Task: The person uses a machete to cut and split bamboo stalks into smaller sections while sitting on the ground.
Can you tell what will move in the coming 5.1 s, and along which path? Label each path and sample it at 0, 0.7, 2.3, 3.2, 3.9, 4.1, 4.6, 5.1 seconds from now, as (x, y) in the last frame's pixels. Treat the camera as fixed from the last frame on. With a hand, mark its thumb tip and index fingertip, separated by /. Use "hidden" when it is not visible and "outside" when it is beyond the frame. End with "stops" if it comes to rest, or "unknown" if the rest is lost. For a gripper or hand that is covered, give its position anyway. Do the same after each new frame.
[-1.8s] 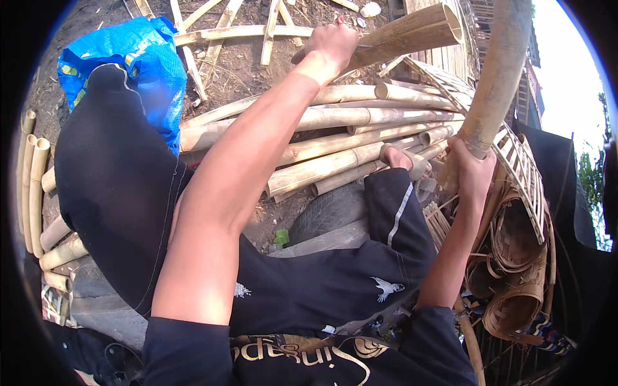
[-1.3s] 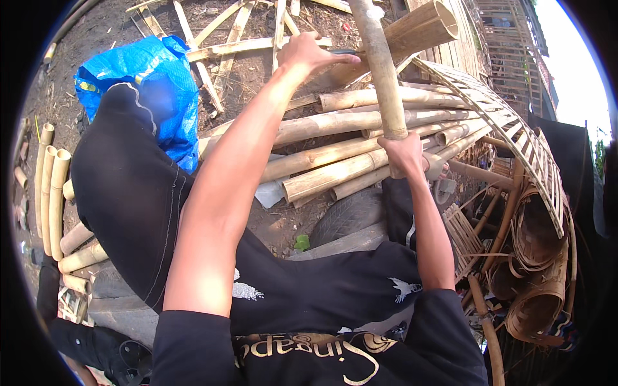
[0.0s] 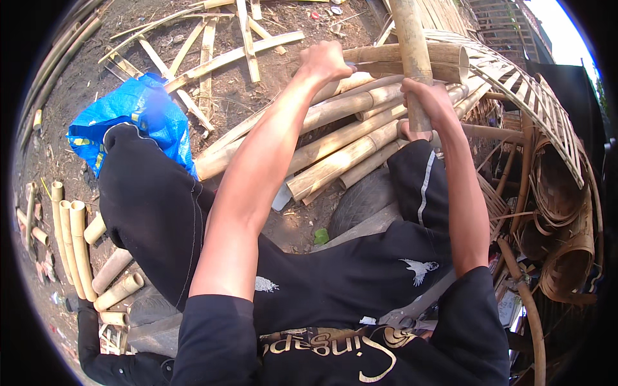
machete with black handle: (359, 67) (353, 45) (311, 59) (264, 63) (268, 68) (268, 72) (274, 67) (267, 81)
bamboo pole mallet: (413, 48) (386, 64) (476, 109) (428, 75) (362, 95) (344, 101) (521, 89) (367, 99)
wide bamboo section, split lengthwise: (396, 61) (405, 47) (362, 49) (297, 58) (316, 43) (335, 56) (330, 45) (333, 44)
hollow bamboo half: hidden hidden hidden hidden hidden (355, 43) (327, 45) (345, 8)
left hand: (360, 73)/(332, 72) (327, 36)/(323, 24) (289, 74)/(265, 68) (234, 86)/(222, 87) (236, 90)/(232, 87) (246, 83)/(238, 85) (249, 84)/(244, 83) (249, 99)/(242, 96)
right hand: (407, 85)/(410, 93) (380, 107)/(385, 112) (429, 161)/(425, 162) (380, 107)/(381, 107) unknown

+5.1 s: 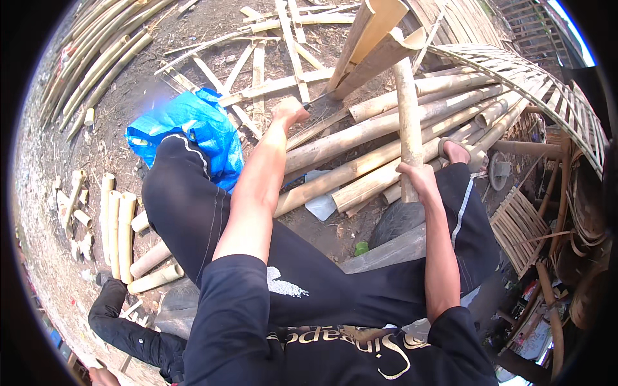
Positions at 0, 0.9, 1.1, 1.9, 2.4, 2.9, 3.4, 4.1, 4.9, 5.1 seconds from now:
machete with black handle: (317, 98) (319, 103) (304, 102) (308, 105) (325, 99) (318, 102) (371, 63) (369, 19) outside outside
bamboo pole mallet: (408, 116) (389, 150) (406, 88) (371, 129) (405, 130) (353, 142) (429, 161) stops
wide bamboo section, split lengthwise: (375, 64) (377, 68) (352, 61) (322, 78) (300, 146) (313, 156) (390, 144) (326, 71) (320, 72) (316, 71)
hollow bamboo half: (364, 39) (367, 46) (339, 35) (343, 22) (273, 46) stops
left hand: (300, 115)/(294, 112) (305, 121)/(296, 117) (294, 124)/(287, 124) (290, 128)/(286, 134) (300, 132)/(295, 136) (303, 131)/(297, 134) (348, 99)/(340, 100) (326, 93)/(307, 105) (296, 93)/(255, 101) (278, 86)/(237, 96)
right hand: (398, 168)/(400, 172) (377, 205)/(380, 203) (401, 172)/(412, 166) (402, 185)/(412, 184) (403, 189)/(408, 186) (319, 172)/(305, 175) (384, 181)/(371, 171) (308, 175)/(317, 153) (340, 163)/(348, 149) (346, 163)/(355, 149)

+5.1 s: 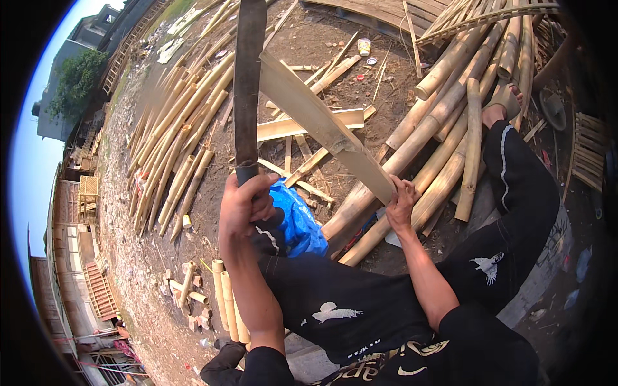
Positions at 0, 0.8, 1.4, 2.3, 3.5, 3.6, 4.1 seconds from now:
machete with black handle: (247, 96) (283, 115) (316, 101) (336, 92) (334, 84) (339, 90) (339, 88)
bamboo pole mallet: (472, 150) (472, 150) (472, 150) (472, 150) (479, 96) hidden outside
wide bamboo section, split lengthwise: (330, 133) (324, 111) (327, 114) (334, 106) stops
left hand: (273, 176)/(255, 191) (300, 180)/(289, 196) (318, 182)/(309, 199) (340, 164)/(331, 178) (333, 155)/(330, 165) (331, 161)/(329, 167) (330, 151)/(330, 159)
right hand: (393, 191)/(392, 177) (359, 140)/(361, 136) (355, 137)/(370, 115) (345, 89)/(346, 76) (459, 151)/(468, 144) (499, 80)/(508, 68) (488, 76)/(492, 67)

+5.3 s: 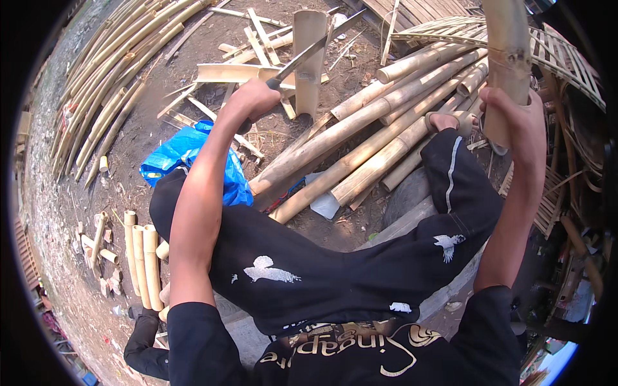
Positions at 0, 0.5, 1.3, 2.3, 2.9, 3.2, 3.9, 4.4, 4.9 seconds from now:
machete with black handle: (309, 52) (312, 94) (304, 121) (314, 114) (287, 133) (290, 126) (300, 126) (307, 127) (296, 124)
bamboo pole mallet: (508, 53) (371, 119) (350, 142) (401, 110) (350, 145) (423, 117) (398, 115) (409, 90) (398, 84)
wide bamboo section, split lengthwise: (309, 66) (321, 76) (315, 80) (329, 62) (275, 92) (278, 74) (314, 72) (328, 71) (334, 75)
left hand: (274, 96)/(265, 104) (282, 119)/(275, 122) (274, 148)/(267, 145) (287, 143)/(281, 143) (266, 155)/(261, 158) (270, 151)/(265, 152) (282, 151)/(279, 152) (287, 148)/(284, 148) (282, 145)/(280, 144)
right hand: (497, 91)/(496, 91) (376, 161)/(385, 152) (356, 184)/(363, 182) (383, 164)/(386, 166) (351, 196)/(354, 198) (376, 166)/(382, 162) (380, 184)/(393, 185) (392, 176)/(404, 175) (406, 162)/(407, 165)

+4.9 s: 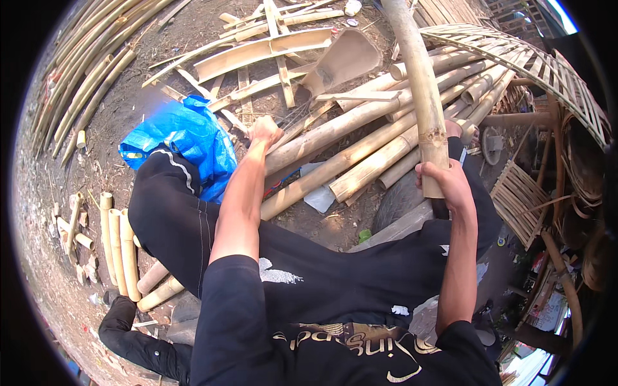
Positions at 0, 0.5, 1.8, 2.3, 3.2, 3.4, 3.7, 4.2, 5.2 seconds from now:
machete with black handle: (295, 109) (321, 84) (230, 21) (218, 29) (202, 34) (214, 21) (225, 22) (273, 39) (197, 33)
bamboo pole mallet: (423, 87) (484, 73) (340, 134) (280, 112) (253, 130) (253, 130) (253, 130) (253, 130) (316, 43)
wide bamboo section, split lengthwise: (343, 63) (384, 43) outside outside outside outside outside (279, 9) (196, 4)
hollow bamboo half: (263, 51) (263, 51) (263, 51) (263, 51) (263, 51) (263, 51) (286, 70) (412, 115) (407, 119)
flat bamboo slat: (261, 85) (261, 85) (261, 85) (261, 85) (261, 85) (261, 85) (261, 85) (261, 85) (259, 47)
left hand: (278, 131)/(275, 129) (307, 100)/(297, 99) (223, 63)/(219, 72) (209, 72)/(203, 86) (198, 79)/(192, 86) (206, 73)/(200, 81) (210, 76)/(203, 86) (252, 81)/(244, 89) (185, 82)/(181, 93)
right hand: (422, 168)/(420, 171) (440, 125)/(441, 125) (352, 203)/(351, 205) (289, 153)/(289, 163) (334, 64)/(335, 60) (324, 96)/(337, 78) (336, 104)/(338, 101) (347, 172)/(362, 159) (305, 44)/(311, 53)

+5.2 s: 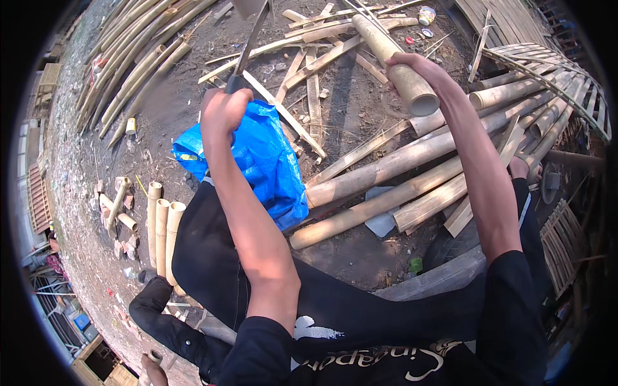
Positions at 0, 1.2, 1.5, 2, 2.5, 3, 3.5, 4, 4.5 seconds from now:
machete with black handle: (253, 41) (203, 61) (206, 56) (207, 53) (233, 45) (263, 39) (268, 38) (251, 36) (247, 39)
bamboo pole mallet: (394, 63) (353, 161) (361, 155) (423, 101) (362, 135) (364, 153) (349, 45) (355, 147) (400, 58)
wide bamboo section, split lengthwise: (248, 7) (199, 22) (204, 24) (203, 17) (232, 7) outside outside outside outside
flat bamboo slat: (326, 58) (333, 53) (333, 53) (343, 42) (358, 36) (358, 36) hidden hidden hidden
left hand: (242, 98)/(237, 109) (201, 117)/(193, 127) (206, 114)/(198, 123) (211, 112)/(205, 121) (224, 109)/(216, 115) (248, 110)/(240, 120) (252, 107)/(242, 118) (236, 111)/(228, 123) (232, 116)/(223, 126)
right hand: (382, 64)/(386, 72) (372, 166)/(372, 174) (378, 165)/(372, 132) (436, 136)/(436, 93) (368, 166)/(368, 124) (368, 191)/(377, 148) (343, 70)/(363, 43) (367, 184)/(374, 146) (410, 94)/(415, 58)

